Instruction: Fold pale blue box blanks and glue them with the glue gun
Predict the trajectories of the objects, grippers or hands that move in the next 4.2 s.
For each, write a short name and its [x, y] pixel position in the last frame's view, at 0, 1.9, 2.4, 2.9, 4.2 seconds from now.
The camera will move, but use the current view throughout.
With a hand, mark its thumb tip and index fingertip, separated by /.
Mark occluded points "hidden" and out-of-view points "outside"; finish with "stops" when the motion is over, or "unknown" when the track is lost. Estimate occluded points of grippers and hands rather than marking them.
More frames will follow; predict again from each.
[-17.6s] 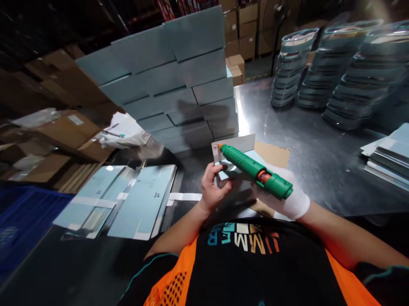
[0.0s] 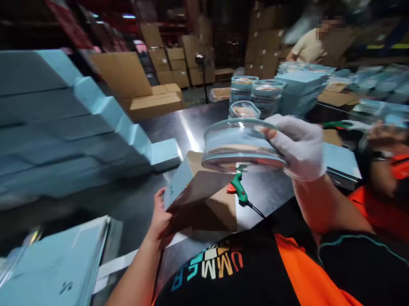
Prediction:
green glue gun: [238, 186] [225, 179] [241, 161] hidden [216, 174]
pale blue box: [195, 189] [180, 199] [186, 194] [188, 189] [192, 202]
left hand: [184, 206]/[166, 190] [176, 211]/[159, 201] [175, 194]/[167, 186] [191, 196]/[180, 187] [189, 210]/[183, 194]
right hand: [268, 127]/[263, 130] [231, 188]/[235, 184] [231, 181]/[229, 170] unknown

